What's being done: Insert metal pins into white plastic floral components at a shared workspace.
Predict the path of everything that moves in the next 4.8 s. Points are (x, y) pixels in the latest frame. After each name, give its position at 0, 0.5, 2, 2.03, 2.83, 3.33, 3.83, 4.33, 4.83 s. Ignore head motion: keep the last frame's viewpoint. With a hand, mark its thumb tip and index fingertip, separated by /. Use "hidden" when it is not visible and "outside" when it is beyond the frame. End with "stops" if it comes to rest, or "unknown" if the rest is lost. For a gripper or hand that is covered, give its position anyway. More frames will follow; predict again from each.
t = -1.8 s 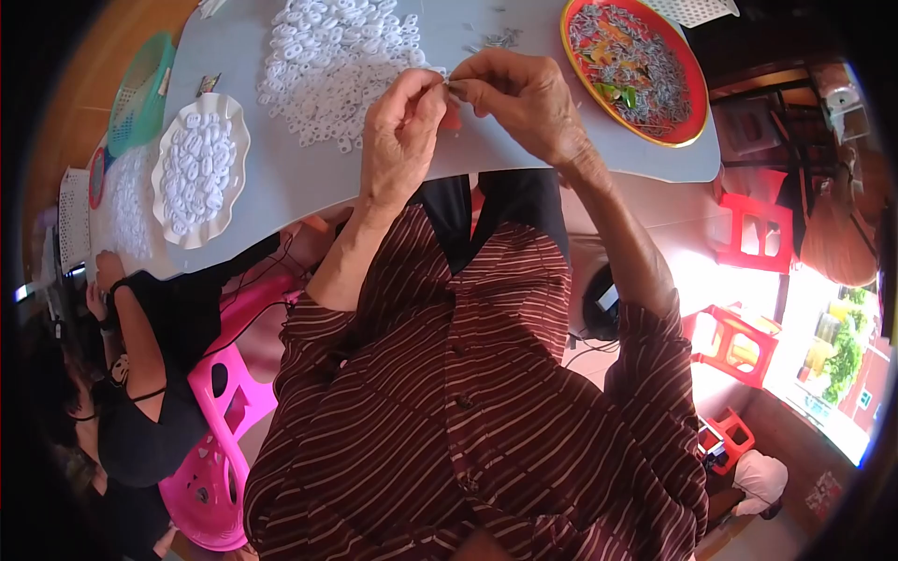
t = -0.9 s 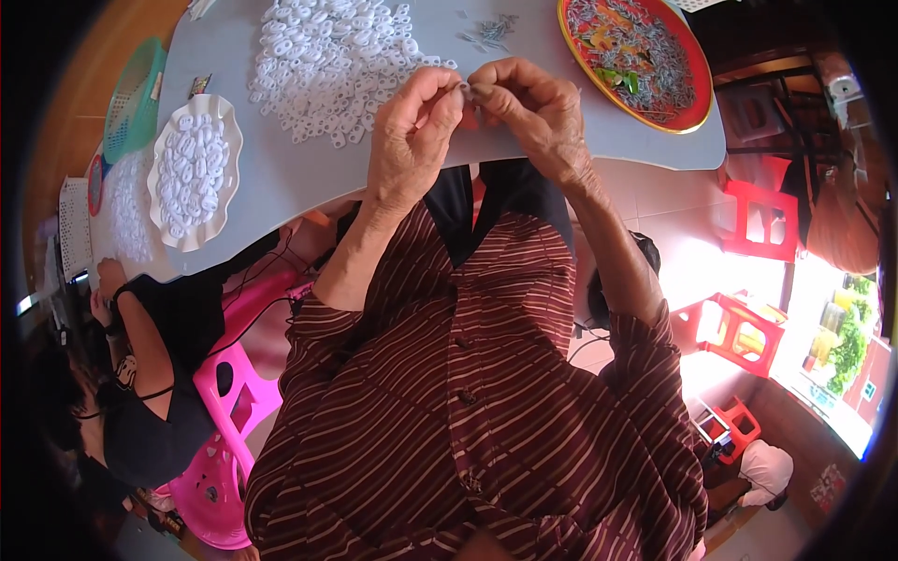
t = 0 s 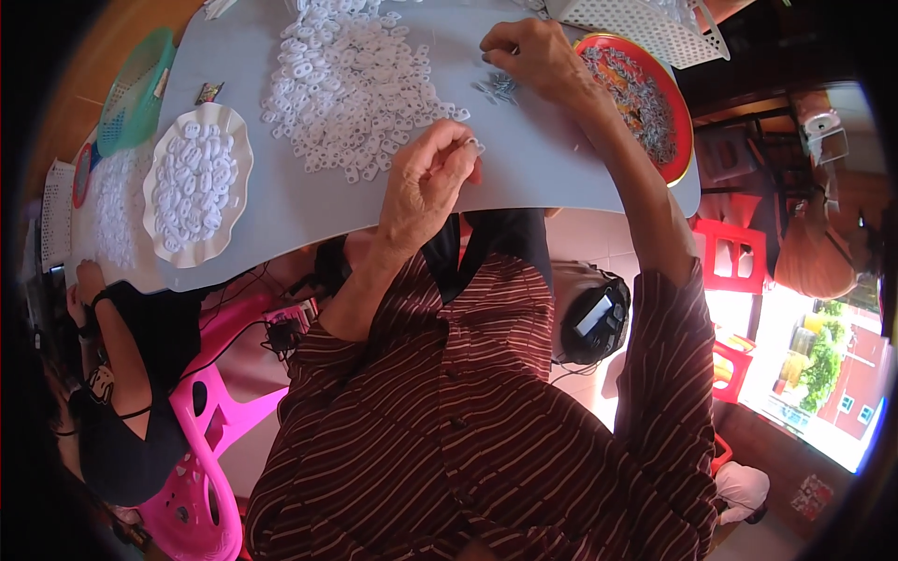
left hand: (473, 147)/(471, 151) (474, 145)/(474, 150) (464, 144)/(472, 134) (464, 144)/(473, 134) (480, 138)/(482, 134) (458, 149)/(461, 148) (213, 152)/(211, 138) (375, 61)/(374, 61) (378, 73)/(379, 69)
right hand: (494, 52)/(488, 42) (471, 45)/(481, 41) (475, 61)/(475, 54) (476, 65)/(476, 58) (514, 128)/(511, 107) (518, 128)/(517, 114) (516, 134)/(515, 117) (512, 133)/(507, 120) (509, 136)/(506, 122)

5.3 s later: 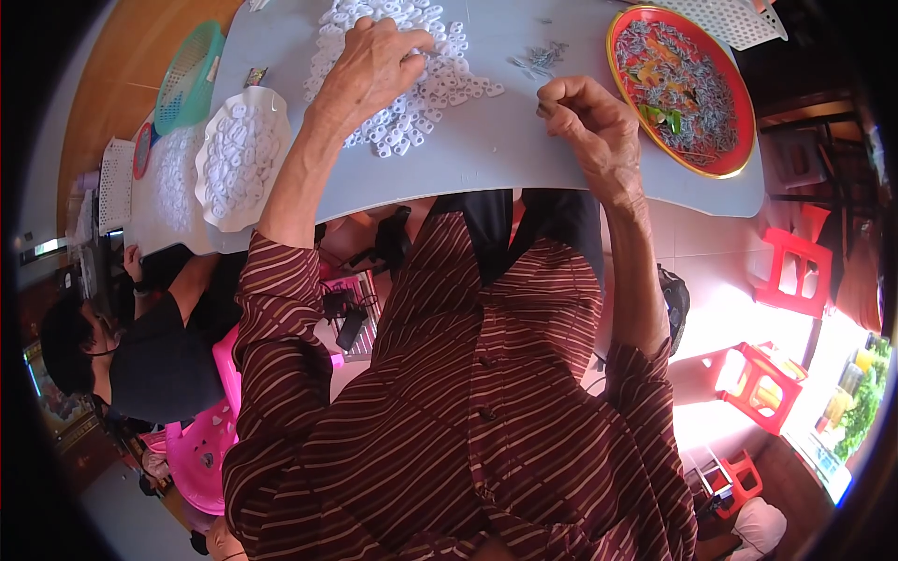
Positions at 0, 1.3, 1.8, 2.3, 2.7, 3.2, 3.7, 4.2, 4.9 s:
small white plastic piece with holes: hidden (515, 95) (530, 96) (534, 98) stops
left hand: (413, 56)/(424, 47) (511, 96)/(513, 93) (521, 96)/(529, 99) unknown
right hand: (549, 111)/(544, 98) (549, 97)/(547, 82) (553, 93)/(546, 90) (552, 96)/(553, 76) (554, 95)/(553, 80) (553, 91)/(548, 103) (553, 95)/(547, 99) stops

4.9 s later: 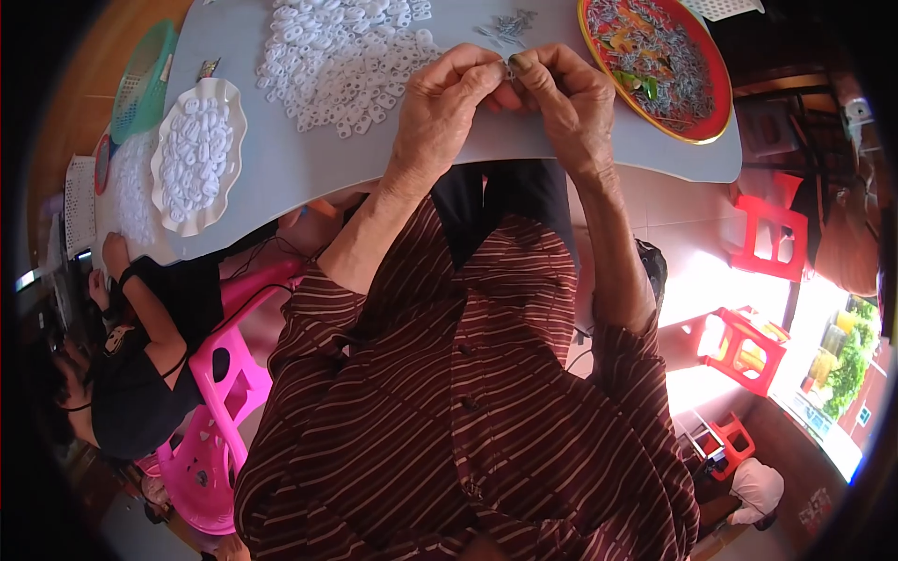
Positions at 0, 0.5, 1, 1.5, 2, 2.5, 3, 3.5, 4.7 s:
white oval plastic shell: hidden hidden hidden (445, 34) (498, 65) (504, 60) (503, 65) (493, 41) (500, 66)
left hand: (497, 67)/(511, 75) (410, 30)/(416, 16) (419, 43)/(428, 23) (436, 45)/(441, 31) (485, 66)/(493, 55) (486, 59)/(495, 51) (487, 60)/(493, 75) (479, 39)/(485, 56) (485, 51)/(474, 60)
right hand: (516, 61)/(513, 68) (513, 67)/(512, 67) (511, 71)/(510, 73) (518, 69)/(515, 68) (530, 57)/(518, 53) (529, 59)/(518, 54) (526, 62)/(517, 52) (513, 71)/(510, 46) (491, 84)/(502, 51)

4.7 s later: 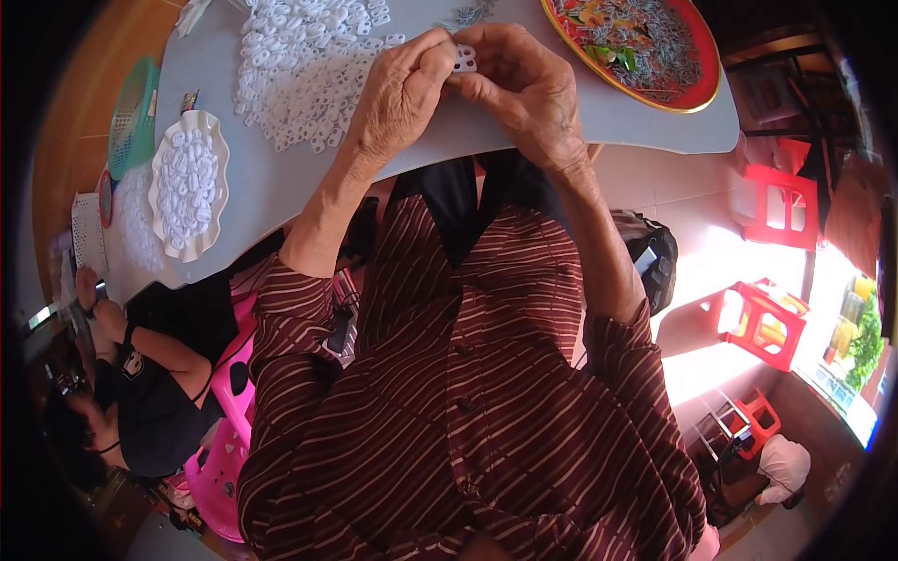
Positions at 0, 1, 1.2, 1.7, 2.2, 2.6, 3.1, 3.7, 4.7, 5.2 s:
small white plastic piece with holes: hidden hidden hidden hidden hidden hidden hidden hidden (422, 54) (444, 40)
left hand: (446, 46)/(439, 57) (461, 55)/(457, 70) (466, 52)/(460, 67) (442, 70)/(444, 61) (453, 97)/(455, 90) (466, 102)/(465, 93) (448, 89)/(449, 85) (446, 84)/(448, 84) (404, 68)/(423, 72) (443, 44)/(441, 52)
right hand: (457, 79)/(465, 44) (472, 72)/(478, 60) (480, 65)/(478, 56) unknown

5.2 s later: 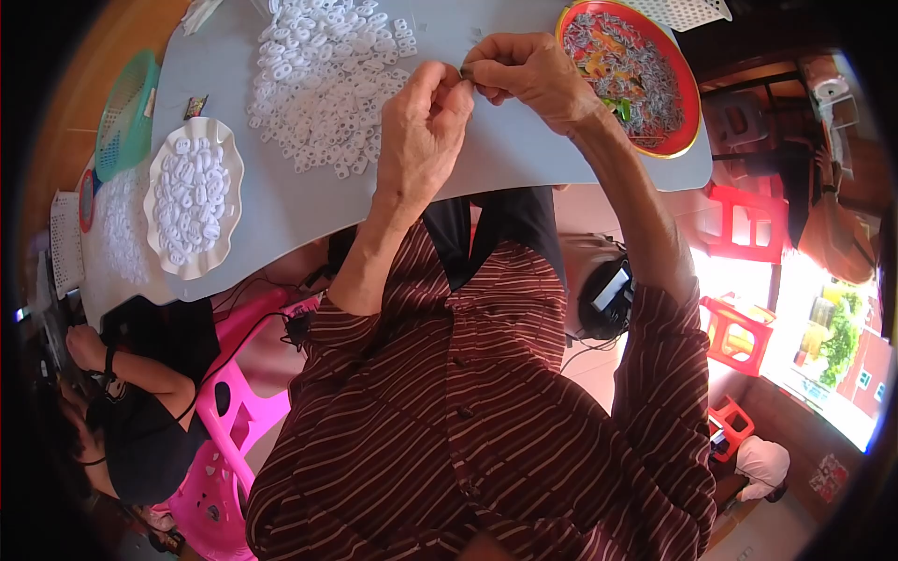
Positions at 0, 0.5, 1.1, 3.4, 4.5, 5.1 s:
left hand: (464, 85)/(459, 92) (464, 81)/(463, 78) (465, 72)/(474, 84) (352, 64)/(360, 52) (408, 96)/(415, 78) (386, 115)/(400, 96)
right hand: (472, 72)/(467, 77) (485, 73)/(468, 72) (484, 81)/(477, 78) (478, 91)/(477, 97) (477, 92)/(479, 97) (493, 119)/(499, 116)

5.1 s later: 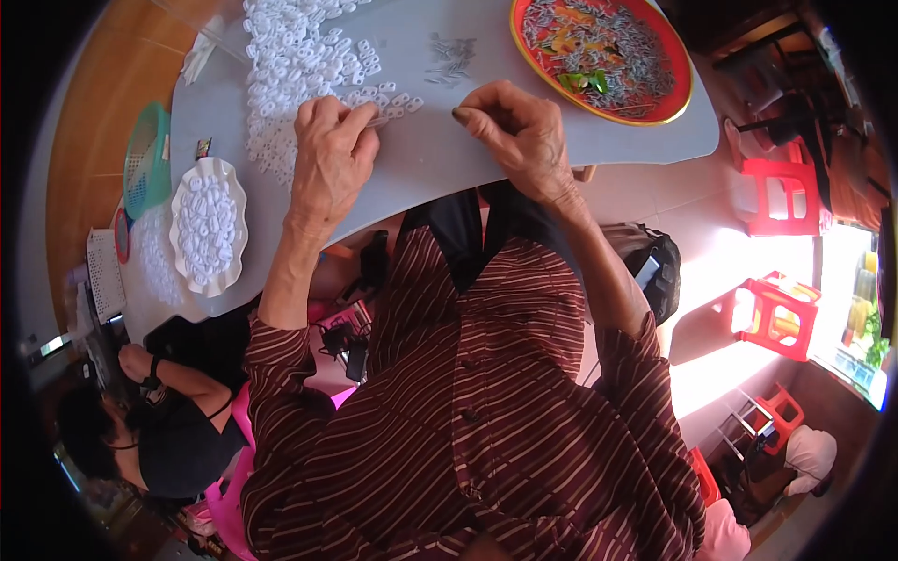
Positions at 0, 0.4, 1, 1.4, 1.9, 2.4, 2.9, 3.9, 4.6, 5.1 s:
small white plastic piece with holes: hidden hidden hidden (431, 95) (463, 106) (461, 110) (464, 114) (465, 117) (463, 123) (460, 127)
left hand: (366, 130)/(374, 111) (400, 102)/(408, 86) (399, 103)/(411, 89) (422, 106)/(429, 93) (452, 108)/(461, 104) (449, 111)/(457, 108) (454, 111)/(456, 115) (455, 120)/(458, 123) (452, 125)/(457, 126) (450, 127)/(456, 129)
right hand: (460, 115)/(469, 111) (462, 113)/(470, 108) (460, 111)/(471, 105) (469, 103)/(474, 101) (479, 95)/(473, 95) (473, 99)/(469, 101) (471, 100)/(470, 107) (465, 107)/(471, 112) (464, 113)/(468, 111) (466, 116)/(467, 111)

